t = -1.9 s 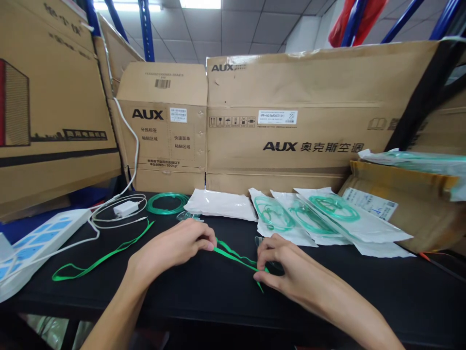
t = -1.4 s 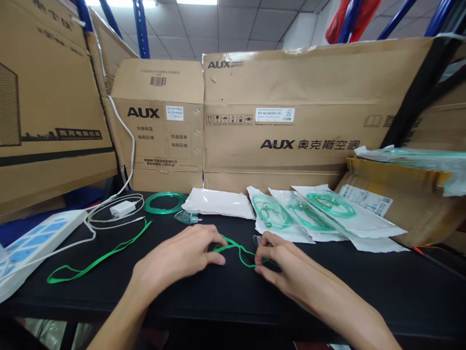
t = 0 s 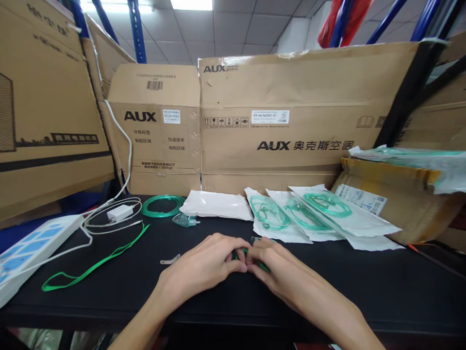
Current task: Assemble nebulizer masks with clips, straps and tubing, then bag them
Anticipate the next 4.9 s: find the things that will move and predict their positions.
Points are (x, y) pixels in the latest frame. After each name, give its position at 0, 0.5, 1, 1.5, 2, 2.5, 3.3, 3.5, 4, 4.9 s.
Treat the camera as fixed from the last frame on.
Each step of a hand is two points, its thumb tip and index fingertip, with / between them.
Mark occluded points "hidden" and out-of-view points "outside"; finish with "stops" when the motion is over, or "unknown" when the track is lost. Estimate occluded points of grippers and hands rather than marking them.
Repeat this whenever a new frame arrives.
green elastic strap: (242, 255) (261, 266) (257, 261) (253, 260) (253, 260) (253, 258) (257, 258) (252, 260) (232, 255) (249, 278)
clear green nebulizer mask: (259, 242) (272, 247) (261, 221) (255, 224) (251, 224) (245, 225) (236, 230) (234, 230) (218, 219) (251, 230)
left hand: (245, 267)/(253, 257) (242, 253)/(242, 259) (240, 236)/(241, 240) (241, 231)/(242, 235) (243, 233)/(244, 234) (244, 229)/(246, 237) (246, 235)/(249, 226) (241, 232)/(244, 222) (224, 220)/(227, 212) (255, 335)/(271, 332)
right hand: (252, 264)/(248, 267) (266, 248)/(263, 237) (262, 221)/(260, 211) (259, 225)/(255, 215) (255, 227)/(252, 216) (251, 229)/(242, 224) (255, 226)/(250, 227) (262, 221)/(257, 224) (287, 206)/(284, 207) (244, 227)/(244, 221)

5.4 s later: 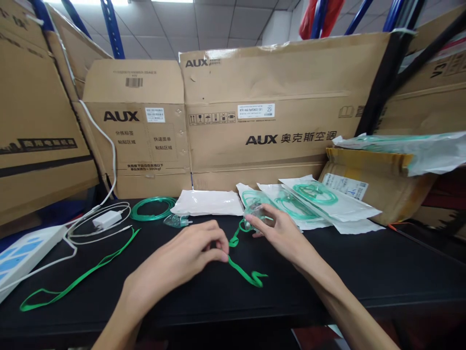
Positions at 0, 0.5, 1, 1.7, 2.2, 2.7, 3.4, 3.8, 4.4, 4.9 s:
green elastic strap: (237, 264) (220, 260) (222, 254) (213, 245) (218, 249) (212, 251) (220, 244) (218, 246) (223, 230) (223, 226)
clear green nebulizer mask: (254, 218) (251, 223) (248, 222) (239, 225) (237, 226) (235, 225) (240, 227) (243, 233) (245, 228) (234, 231)
left hand: (227, 253)/(226, 260) (225, 269)/(224, 268) (224, 283)/(226, 285) (218, 218)/(222, 217) (219, 216)/(223, 217) (220, 215)/(222, 216) (230, 224)/(234, 215) (234, 227)/(240, 217) (242, 227)/(240, 209) (240, 230)/(242, 218)
right hand: (245, 214)/(248, 214) (239, 223)/(243, 212) (238, 225)/(241, 212) (233, 240)/(234, 219) (229, 242)/(228, 219) (229, 242)/(228, 222) (246, 213)/(229, 215) (239, 223)/(232, 225) (248, 213)/(244, 216) (245, 217)/(240, 221)

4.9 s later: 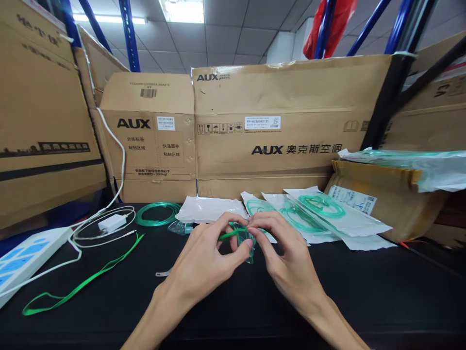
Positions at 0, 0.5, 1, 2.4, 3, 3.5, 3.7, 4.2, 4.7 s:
green elastic strap: (232, 236) (237, 226) (240, 222) (237, 228) (232, 252) (228, 278) (232, 291) (225, 289) (225, 277)
clear green nebulizer mask: (242, 242) (233, 241) (228, 239) (251, 221) (266, 236) (263, 260) (260, 256) (256, 262) (255, 259)
left hand: (249, 241)/(251, 228) (238, 236)/(237, 226) (232, 234)/(232, 224) (236, 221)/(230, 214) (212, 261)/(212, 263) (216, 275)/(216, 265) (229, 292)/(228, 276) (166, 221)/(169, 220) (156, 222)/(155, 220)
right hand: (254, 228)/(249, 231) (273, 212)/(272, 217) (290, 203)/(290, 207) (248, 225)/(252, 215) (266, 242)/(261, 227) (261, 264)/(250, 245) (257, 260)/(248, 242) (260, 266)/(243, 250) (258, 263)/(245, 244)

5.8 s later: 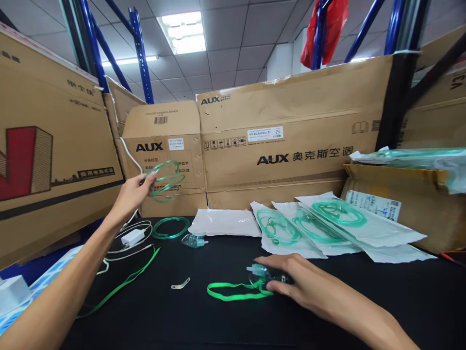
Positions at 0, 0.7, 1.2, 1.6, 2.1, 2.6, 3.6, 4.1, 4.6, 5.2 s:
green elastic strap: (237, 292) (299, 296) (310, 279) (310, 279) (310, 279) (301, 285) (282, 299) (284, 291) (280, 291) (279, 306)
clear green nebulizer mask: (268, 275) (325, 277) (331, 283) (331, 283) hidden hidden (274, 276) (269, 266) (269, 266) (258, 267)
coil of green tubing: (165, 181) (250, 300) (252, 303) (238, 307) (234, 305) (242, 302) (234, 290) (232, 290) (230, 291) (227, 293)
left hand: (157, 173)/(156, 184) (221, 338)/(231, 295) (234, 318)/(235, 318) (236, 318)/(232, 321) (237, 325)/(239, 322) (249, 311)/(252, 311) (247, 276)/(250, 272) (244, 260)/(246, 267) (244, 255)/(245, 268) (240, 250)/(243, 261)
right hand: (271, 284)/(259, 259) (329, 282)/(315, 249) (254, 273)/(249, 273) (252, 272)/(240, 253) (269, 257)/(267, 256) unknown

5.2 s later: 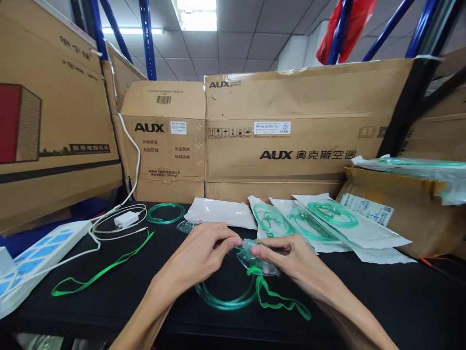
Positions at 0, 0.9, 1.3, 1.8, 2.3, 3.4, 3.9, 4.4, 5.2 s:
green elastic strap: (277, 295) (288, 302) (283, 307) (268, 307) hidden (280, 253) (267, 274) (271, 278) (285, 303)
clear green nebulizer mask: (258, 257) (263, 258) (263, 256) (263, 253) (265, 246) (265, 249) (264, 253) (265, 257) (264, 258)
coil of green tubing: (226, 279) (229, 276) (228, 276) (229, 276) (232, 270) (233, 271) (232, 271) (231, 272) (232, 278)
left hand: (240, 239)/(241, 250) (242, 244)/(247, 245) (238, 237)/(244, 241) (237, 238)/(245, 245) (244, 248)/(244, 264) (244, 250)/(245, 266) (242, 248)/(245, 260) (244, 250)/(247, 246) (239, 241)/(245, 247)
right hand: (249, 245)/(262, 270) (253, 247)/(256, 263) (253, 242)/(267, 267) (252, 247)/(251, 248) (258, 254)/(251, 235) (256, 256)/(250, 248) (256, 252)/(249, 253) (255, 254)/(254, 245) (254, 248)/(256, 250)

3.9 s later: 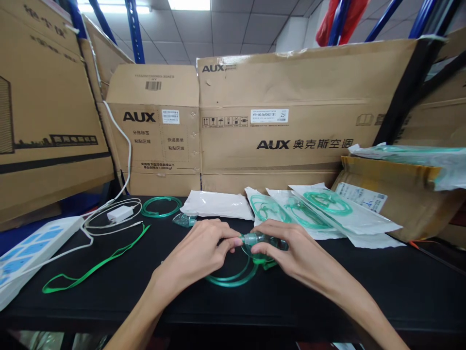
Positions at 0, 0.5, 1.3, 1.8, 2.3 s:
green elastic strap: (265, 262) (268, 267) (283, 291) stops
coil of green tubing: (229, 262) (229, 262) (230, 268) (230, 271) (229, 273)
left hand: (239, 238)/(243, 250) (242, 240)/(244, 236) (237, 231)/(242, 237) (236, 232)/(243, 240) (236, 234)/(241, 245)

